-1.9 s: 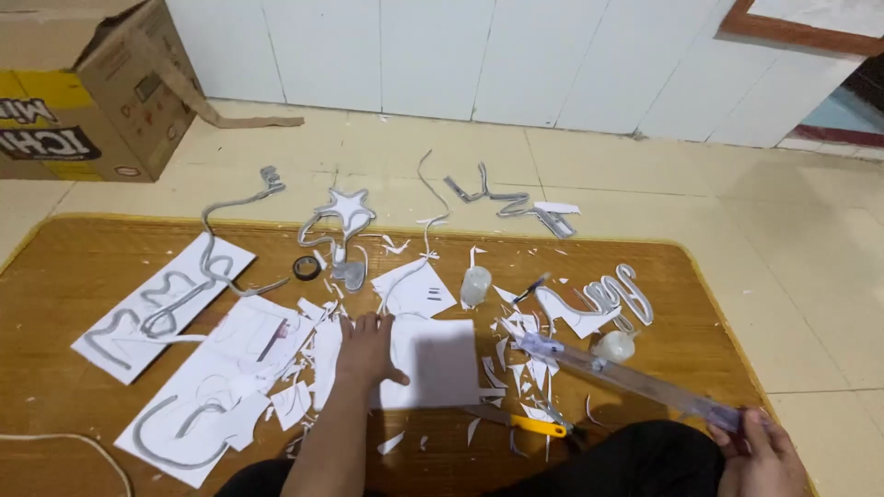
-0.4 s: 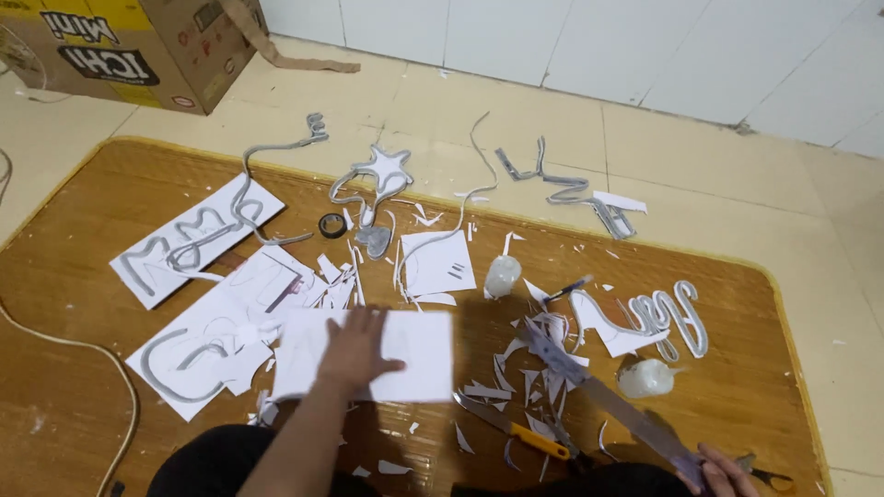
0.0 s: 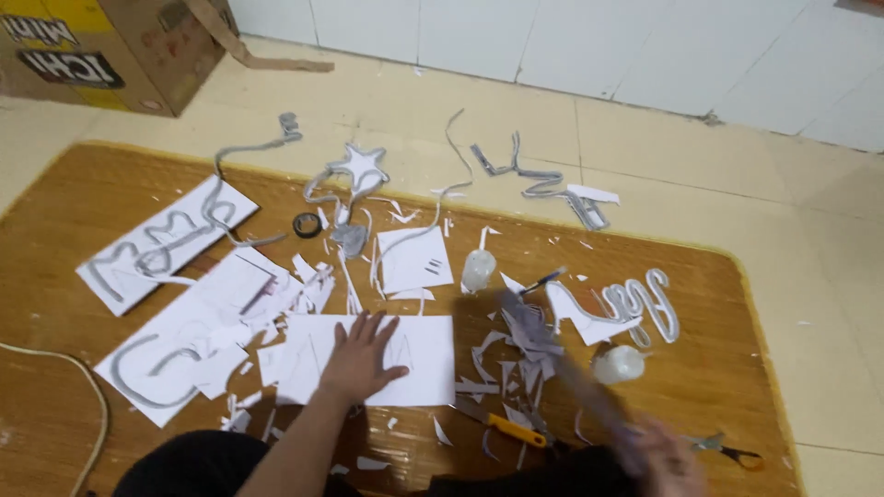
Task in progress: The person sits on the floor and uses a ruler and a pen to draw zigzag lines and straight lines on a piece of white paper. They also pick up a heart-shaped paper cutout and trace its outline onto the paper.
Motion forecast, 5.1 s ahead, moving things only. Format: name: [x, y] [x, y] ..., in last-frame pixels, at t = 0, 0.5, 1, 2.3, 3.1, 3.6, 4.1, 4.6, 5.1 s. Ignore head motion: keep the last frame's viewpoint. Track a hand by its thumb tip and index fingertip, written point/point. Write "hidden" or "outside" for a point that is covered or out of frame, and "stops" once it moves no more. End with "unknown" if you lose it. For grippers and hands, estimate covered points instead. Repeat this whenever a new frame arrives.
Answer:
metal ruler: [583, 387] [419, 388] [421, 388] [409, 396] stops
white sheet with zigzag drawing: [367, 359] [368, 363] [374, 355] [389, 364] stops
yellow-handled knife: [497, 421] [497, 421] [497, 421] [585, 403] [596, 397] stops
orange pencil: hidden hidden hidden hidden outside outside [362, 368] [281, 322] [272, 319]
left hand: [409, 369]/[393, 319] [405, 361]/[374, 318] [436, 388]/[421, 331] [403, 349]/[382, 311] [369, 466]/[389, 448] [380, 463]/[370, 466] [336, 394]/[346, 384] [323, 364]/[284, 340] [360, 368]/[325, 332]
right hand: [651, 443]/[648, 425] [429, 455]/[437, 435] outside/[681, 475] [612, 432]/[617, 425] [510, 466]/[521, 462] [515, 455]/[521, 451] [510, 436]/[520, 433] [550, 425]/[551, 413] [557, 347]/[565, 336]

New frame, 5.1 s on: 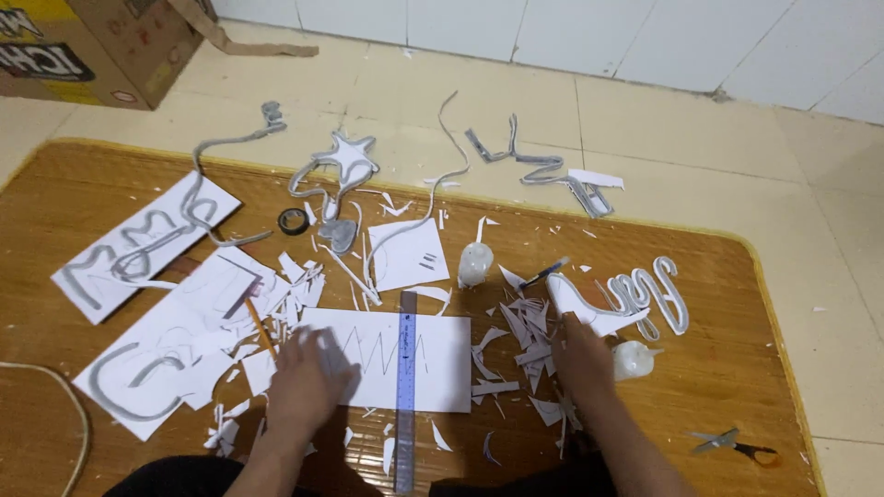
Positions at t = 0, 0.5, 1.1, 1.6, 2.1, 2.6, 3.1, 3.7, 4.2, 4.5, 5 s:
metal ruler: [406, 391] [410, 390] [411, 399] [403, 395] [425, 389] [423, 390] [447, 394] [470, 363] [465, 359] [467, 356] [464, 351]
white sheet with zigzag drawing: [384, 359] [380, 358] [378, 364] [366, 360] [364, 358] stops
dark pen: [543, 273] [517, 257] [486, 379] [524, 341] [493, 331] [458, 388] [463, 401] [507, 363] [497, 363] [481, 369] [483, 365]
pile of white paper scraps: [533, 345] [533, 345] [533, 337] [552, 313] [544, 312] stops
left hand: [351, 371]/[312, 334] [400, 404]/[400, 344] [400, 423]/[407, 354] [407, 394]/[401, 327] [430, 394]/[428, 339] [429, 392]/[421, 343] [416, 369]/[416, 325] [394, 370]/[357, 339] [395, 364]/[359, 330] stops
right hand: [559, 337]/[566, 325] [524, 279]/[512, 258] [502, 388]/[492, 357] [530, 346]/[518, 325] [496, 337]/[493, 314] [441, 391]/[456, 392] [453, 423]/[464, 417] [498, 372]/[496, 365] [488, 372]/[483, 360] [474, 382]/[470, 360] [479, 373]/[472, 354]

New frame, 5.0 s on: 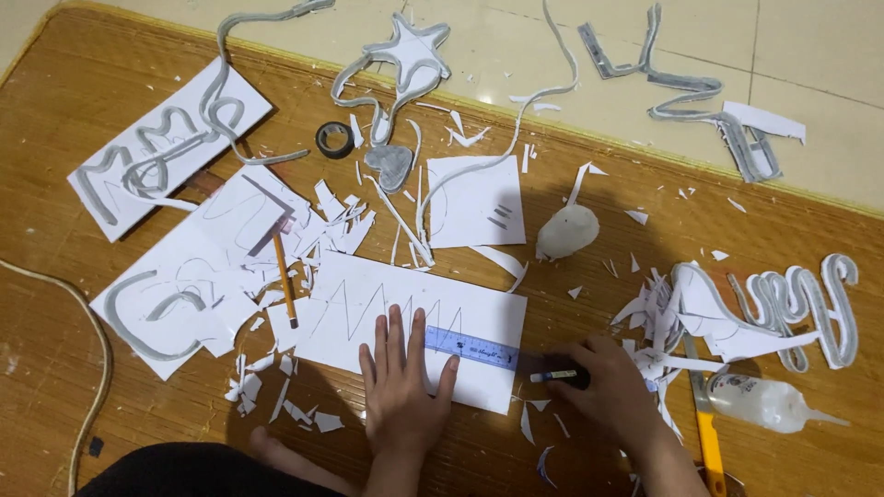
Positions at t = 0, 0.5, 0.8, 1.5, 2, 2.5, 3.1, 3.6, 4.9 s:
metal ruler: [541, 363] [542, 364] [542, 364] [548, 373] [550, 387] [550, 387] [548, 375] [538, 363] [548, 361]
dark pen: [559, 376] [560, 371] [558, 373] [576, 368] [625, 362] [570, 425] [588, 399] [558, 399] [568, 390]
left hand: [452, 358]/[418, 311] [449, 357]/[414, 311] [448, 359]/[413, 312] [439, 355]/[409, 318] [449, 395]/[462, 419] [516, 470]/[524, 435] [461, 391]/[465, 356] [468, 392]/[465, 349] [467, 396]/[474, 346]
right hand: [553, 387]/[548, 358] [555, 387]/[550, 357] [550, 387]/[553, 359] [552, 379]/[558, 355] [626, 339]/[596, 344] [508, 442]/[529, 450] [541, 372]/[549, 356] [531, 384]/[530, 352] [544, 380]/[548, 352]

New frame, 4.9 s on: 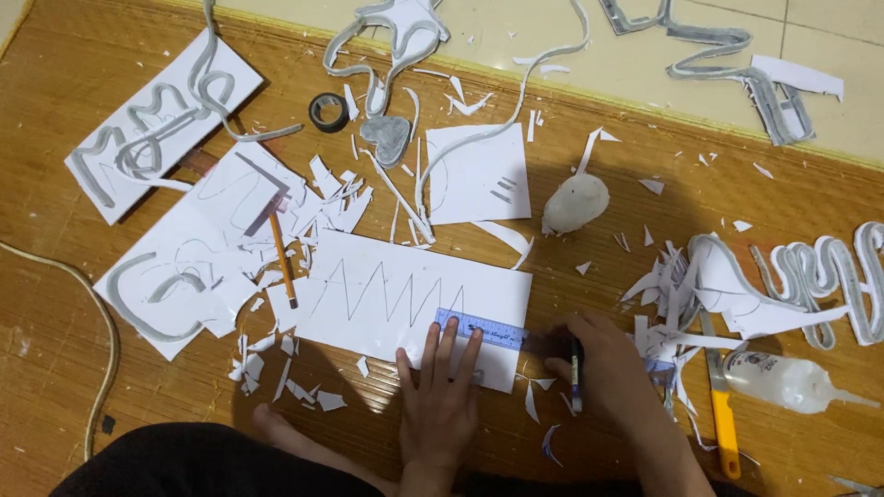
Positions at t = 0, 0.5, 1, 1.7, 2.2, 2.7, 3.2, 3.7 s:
dark pen: [576, 376] [579, 374] [582, 372] [582, 367] [583, 368] [584, 367] [590, 366] [604, 367]
right hand: [551, 365]/[555, 336] [559, 368]/[559, 338] [562, 369]/[560, 336] [562, 364]/[564, 337] [564, 368]/[564, 340] [566, 368]/[567, 338] [571, 369]/[569, 339] [563, 357]/[576, 338]

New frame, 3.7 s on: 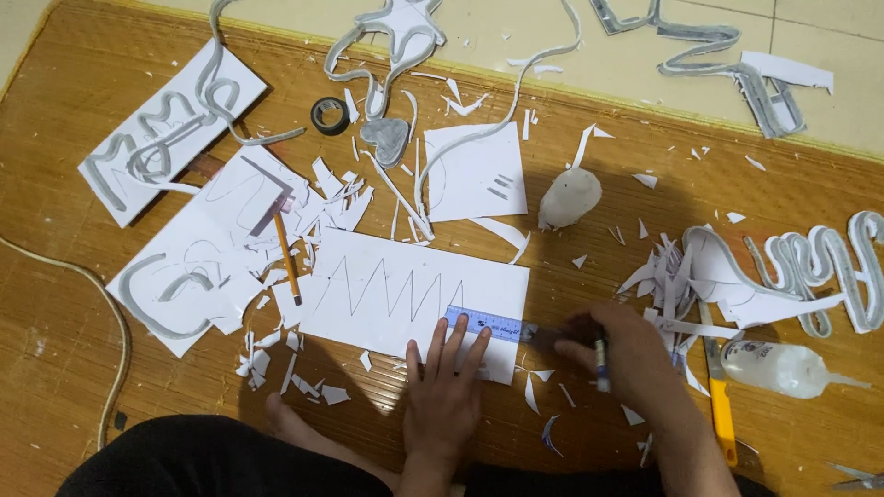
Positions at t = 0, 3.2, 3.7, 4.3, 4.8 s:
metal ruler: [557, 338] [567, 339] [580, 347] [571, 335] [562, 334]
dark pen: [602, 359] hidden hidden [856, 353] [524, 305]
left hand: [475, 375]/[484, 331] [493, 368]/[496, 332] [498, 375]/[501, 337] [489, 362]/[492, 326] [481, 364]/[484, 322]

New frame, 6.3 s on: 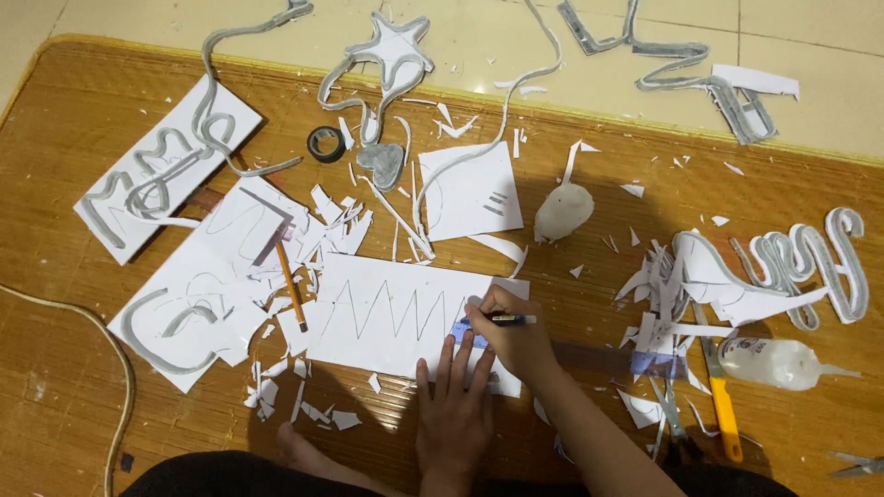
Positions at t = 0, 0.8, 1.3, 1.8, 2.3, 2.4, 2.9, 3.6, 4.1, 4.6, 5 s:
dark pen: [506, 319] [503, 320] [501, 321] [501, 321] [514, 320] [516, 320] [538, 323] [554, 323] [556, 322] [577, 320] [562, 324]
right hand: [470, 310]/[486, 326] [468, 312]/[483, 327] [467, 314]/[485, 328] [468, 316]/[486, 327] [482, 318]/[501, 329] [483, 319]/[503, 328] [503, 317]/[516, 331] [518, 319]/[531, 332] [521, 320]/[532, 331] [532, 315]/[540, 326] [523, 319]/[533, 333]

